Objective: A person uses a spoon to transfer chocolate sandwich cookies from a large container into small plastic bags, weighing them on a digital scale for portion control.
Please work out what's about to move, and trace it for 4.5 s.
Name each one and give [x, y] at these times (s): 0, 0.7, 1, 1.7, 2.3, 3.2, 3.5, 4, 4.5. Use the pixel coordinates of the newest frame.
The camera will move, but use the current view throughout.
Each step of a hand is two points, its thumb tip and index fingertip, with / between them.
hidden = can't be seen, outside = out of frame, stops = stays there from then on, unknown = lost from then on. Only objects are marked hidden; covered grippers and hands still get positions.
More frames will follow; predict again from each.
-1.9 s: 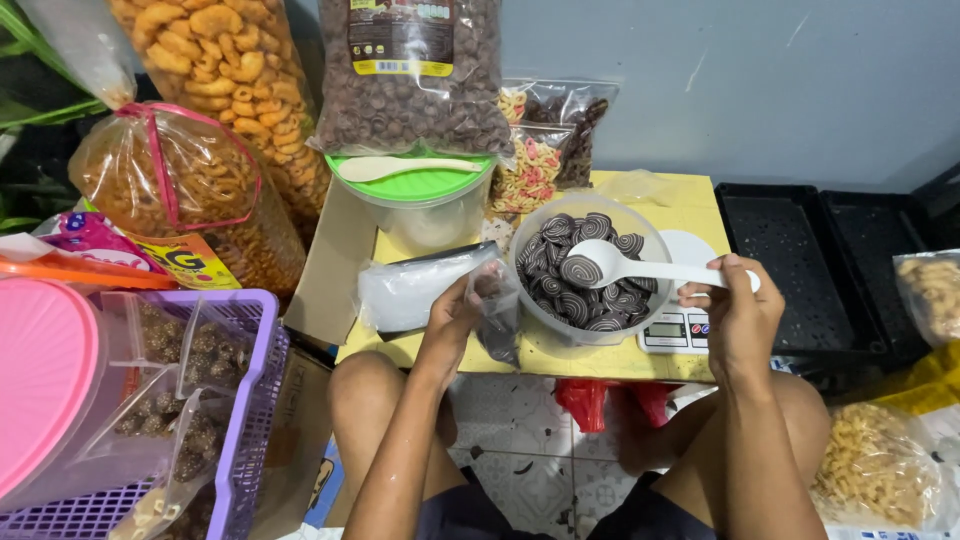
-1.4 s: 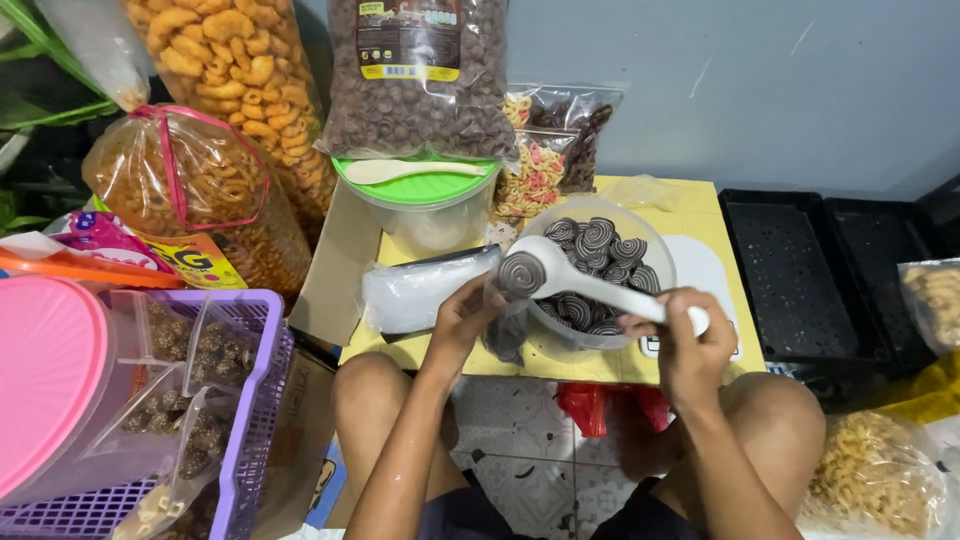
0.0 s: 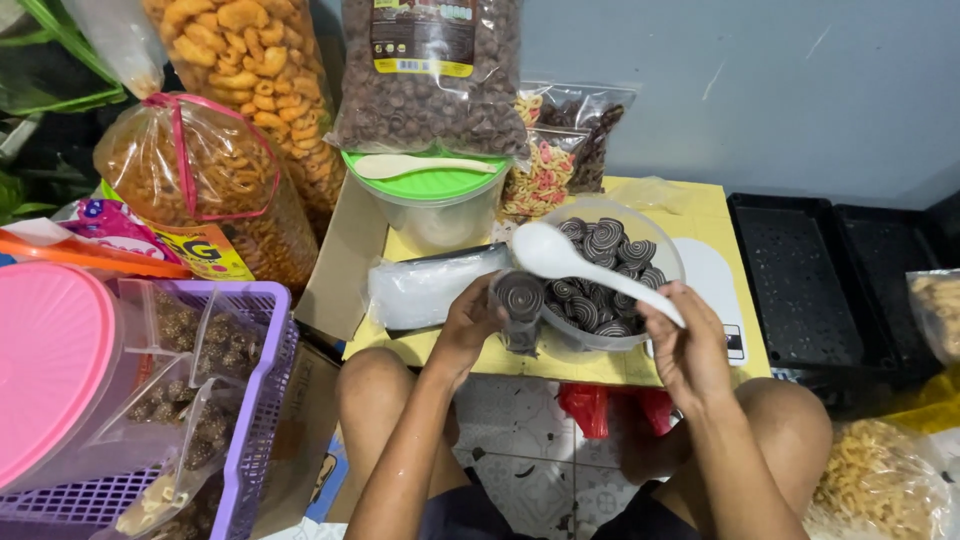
white plastic spoon: [588, 272] [570, 293] [619, 250] [532, 312] [561, 294] [621, 258] [620, 259] [632, 259] [663, 269]
small clear plastic bag of cookies: [519, 315] [520, 328] [503, 323] [514, 343] [534, 338] [535, 334] [541, 346] [539, 331] [549, 336]
left hand: [504, 304]/[508, 271] [504, 305]/[506, 273] [486, 288]/[499, 280] [511, 313]/[522, 293] [546, 347]/[545, 310] [547, 336]/[524, 290] [554, 327]/[532, 281] [527, 319]/[507, 278] [541, 331]/[528, 270]
right hand: [682, 289]/[665, 292] [662, 304]/[654, 305] [657, 314]/[646, 293] [546, 350]/[575, 340] [556, 341]/[579, 334] [570, 329]/[597, 340] [572, 327]/[600, 339] [579, 325]/[609, 339] [586, 324]/[614, 336]

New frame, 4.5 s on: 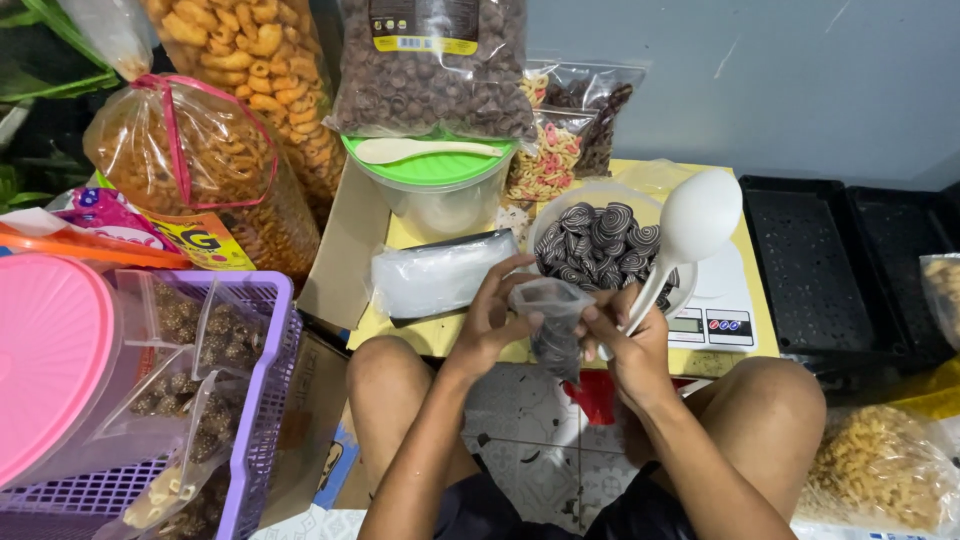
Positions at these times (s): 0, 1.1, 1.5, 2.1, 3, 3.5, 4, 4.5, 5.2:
white plastic spoon: [670, 255] [655, 222] [657, 254] [655, 287] [646, 266] [641, 263] [644, 263] [661, 287] [666, 249]
small clear plastic bag of cookies: [554, 324] [495, 294] [518, 305] [513, 307] [519, 309] [517, 310] [519, 309] [531, 314] [520, 313]
dark spiral cookie: hidden hidden hidden hidden hidden [562, 279] [571, 272] [578, 315] [524, 280]
left hand: [545, 319]/[532, 257] [482, 276]/[428, 236] [516, 303]/[455, 230] [511, 289]/[470, 233] [511, 289]/[475, 231] [512, 291]/[474, 230] [521, 291]/[475, 230] [556, 332]/[512, 250] [521, 300]/[479, 245]
right hand: [591, 312]/[620, 323] [703, 258]/[696, 234] [689, 272]/[710, 243] [700, 271]/[693, 287] [690, 257]/[683, 265] [705, 245]/[691, 254] [716, 238]/[704, 248] [736, 240]/[709, 257] [798, 234]/[751, 236]

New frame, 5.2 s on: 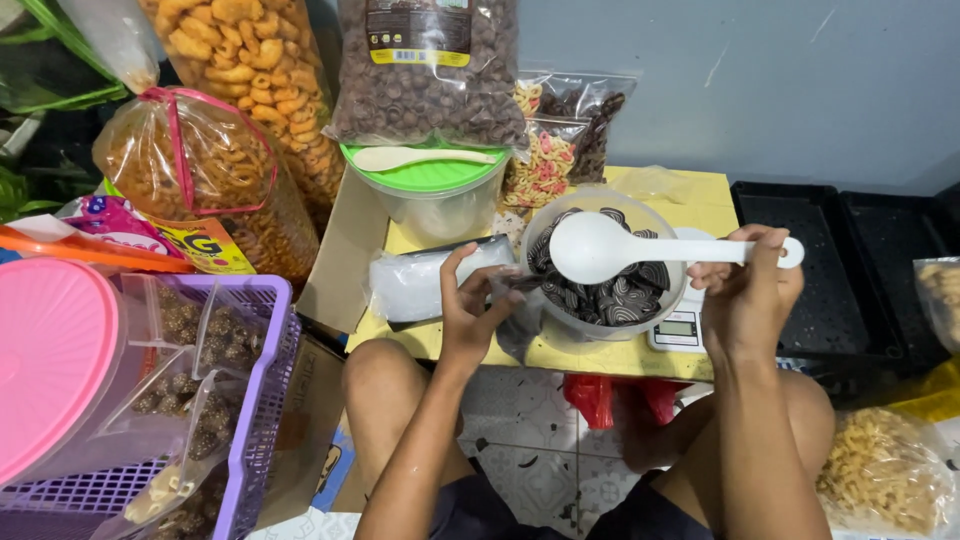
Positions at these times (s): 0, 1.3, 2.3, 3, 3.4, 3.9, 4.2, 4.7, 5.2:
white plastic spoon: [657, 251] [619, 273] [646, 280] [674, 244] [678, 256] [665, 252] [665, 246] [547, 311] [598, 279]
dark spiral cookie: hidden hidden hidden hidden [609, 255] [596, 256] [592, 240] hidden hidden
left hand: [517, 302]/[475, 248] [489, 282]/[453, 240] [497, 284]/[461, 239] [499, 284]/[472, 239] [497, 285]/[472, 239] [500, 288]/[471, 236] [504, 287]/[469, 238] [498, 281]/[453, 239] [500, 288]/[455, 236]
right hand: [784, 235]/[740, 238] [648, 289]/[643, 278] [727, 281]/[689, 280] [705, 257]/[693, 255] [718, 256]/[706, 256] [724, 237]/[706, 245] [743, 234]/[719, 245] [568, 356]/[569, 347] [666, 302]/[644, 292]

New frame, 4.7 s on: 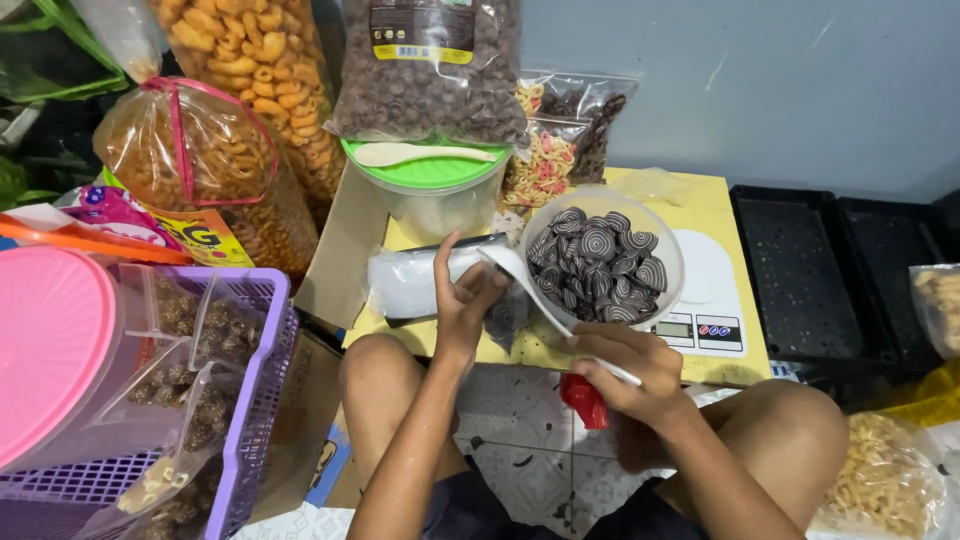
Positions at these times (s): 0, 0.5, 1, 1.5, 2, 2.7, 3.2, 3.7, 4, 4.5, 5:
white plastic spoon: [549, 307] [600, 277] [675, 243] [654, 245] [660, 253] [618, 276] [585, 306] [571, 313] [575, 308] [597, 282] [667, 253]
small clear plastic bag of cookies: [506, 310] [508, 312] [506, 305] [512, 306] [512, 308] [511, 310] [512, 312] [511, 313] [511, 307] [510, 312] [510, 291]
dark spiral cookie: [597, 241] [597, 241] [597, 241] [597, 241] [600, 255] [542, 263] [518, 274] hidden hidden hidden hidden
left hand: [500, 278]/[456, 235] [502, 284]/[458, 232] [501, 289]/[453, 234] [509, 284]/[465, 232] [510, 283]/[470, 231] [520, 284]/[471, 231] [512, 281]/[469, 235] [508, 284]/[466, 238] [511, 283]/[466, 238] [508, 285]/[458, 234] [500, 286]/[455, 235]
right hand: [569, 353]/[570, 344] [668, 301]/[646, 291] [732, 251]/[722, 253] [666, 262]/[665, 258] [716, 242]/[700, 249] [687, 280]/[674, 275] [636, 343]/[630, 328] [605, 375]/[603, 349] [613, 366]/[613, 342] [667, 316]/[647, 300] [732, 264]/[720, 263]

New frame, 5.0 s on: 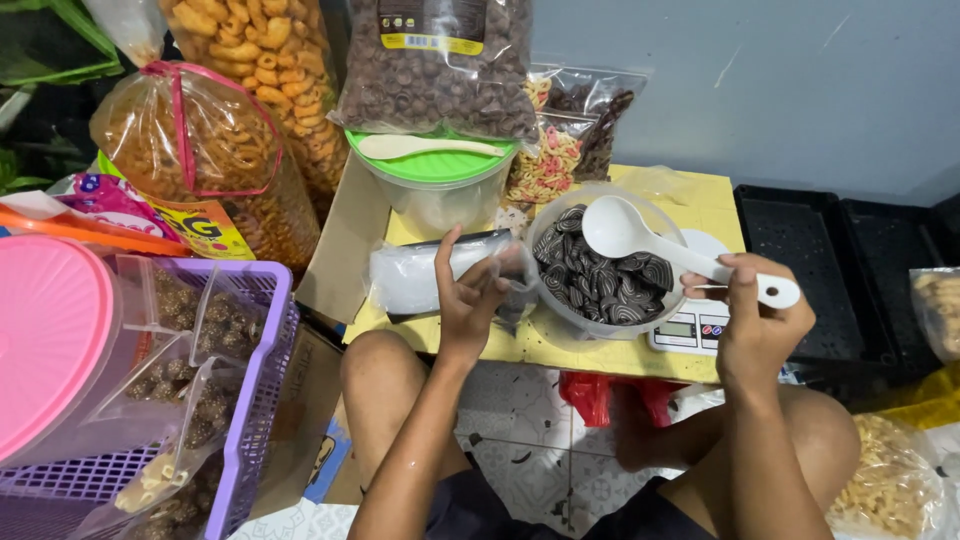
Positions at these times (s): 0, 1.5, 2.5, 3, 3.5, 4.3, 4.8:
white plastic spoon: [675, 253] [639, 272] [664, 266] [606, 291] [635, 273] [559, 311] [605, 302]
small clear plastic bag of cookies: [514, 289] [517, 305] [516, 305] [517, 304] [517, 304] [512, 312] [509, 313]
dark spiral cookie: hidden hidden hidden hidden [570, 273] [533, 273] [509, 273]
left hand: [505, 284]/[458, 231] [514, 282]/[486, 232] [517, 291]/[485, 239] [514, 284]/[485, 234] [516, 283]/[486, 232] [507, 281]/[469, 235] [501, 280]/[464, 228]
right hand: [742, 266]/[729, 264] [652, 296]/[648, 288] [727, 258]/[714, 262] [620, 307]/[615, 312] [695, 262]/[677, 269] [585, 369]/[588, 353] [691, 343]/[656, 325]

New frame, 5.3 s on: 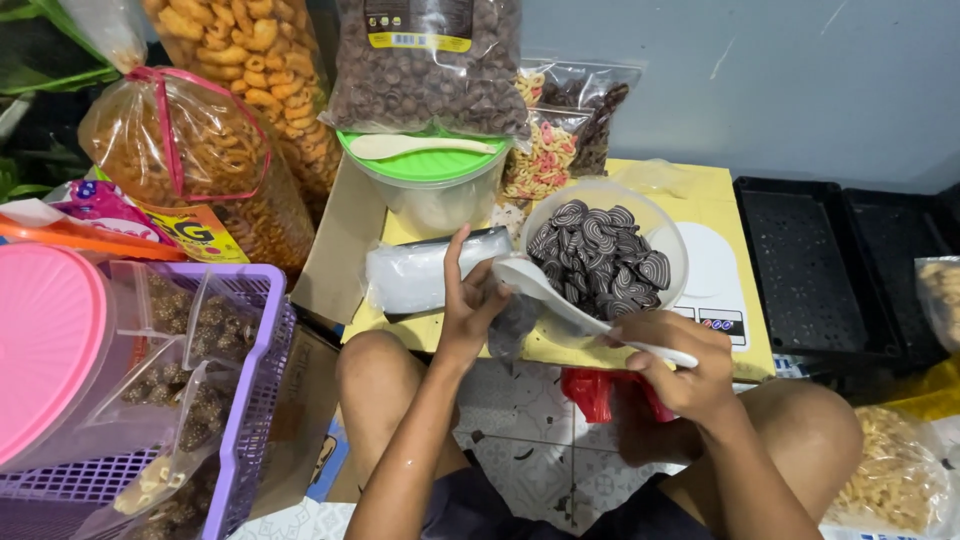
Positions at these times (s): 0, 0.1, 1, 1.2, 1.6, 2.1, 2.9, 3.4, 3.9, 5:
white plastic spoon: [582, 316] [599, 304] [624, 288] [618, 291] [640, 271] [618, 265] [633, 255] [576, 293] [610, 275] [657, 257]
small clear plastic bag of cookies: [511, 320] [508, 320] [504, 301] [504, 300] [505, 302] [510, 305] [510, 308] [506, 308] [509, 292] [532, 301]
dark spiral cookie: hidden hidden hidden hidden [547, 268] [551, 257] [558, 239] [504, 271] [508, 278] [531, 292]
left hand: [509, 287]/[465, 229] [499, 284]/[459, 232] [497, 276]/[448, 224] [498, 276]/[453, 225] [500, 278]/[457, 225] [506, 280]/[462, 224] [509, 280]/[462, 225] [504, 276]/[460, 224] [491, 272]/[454, 231] [524, 237]/[510, 231]
right hand: [622, 359]/[614, 336] [660, 343]/[645, 327] [673, 304]/[657, 302] [654, 314]/[643, 306] [704, 260]/[682, 269] [681, 258]/[661, 262] [703, 259]/[686, 263] [608, 343]/[607, 328] [653, 315]/[645, 303] [543, 273]/[549, 263]

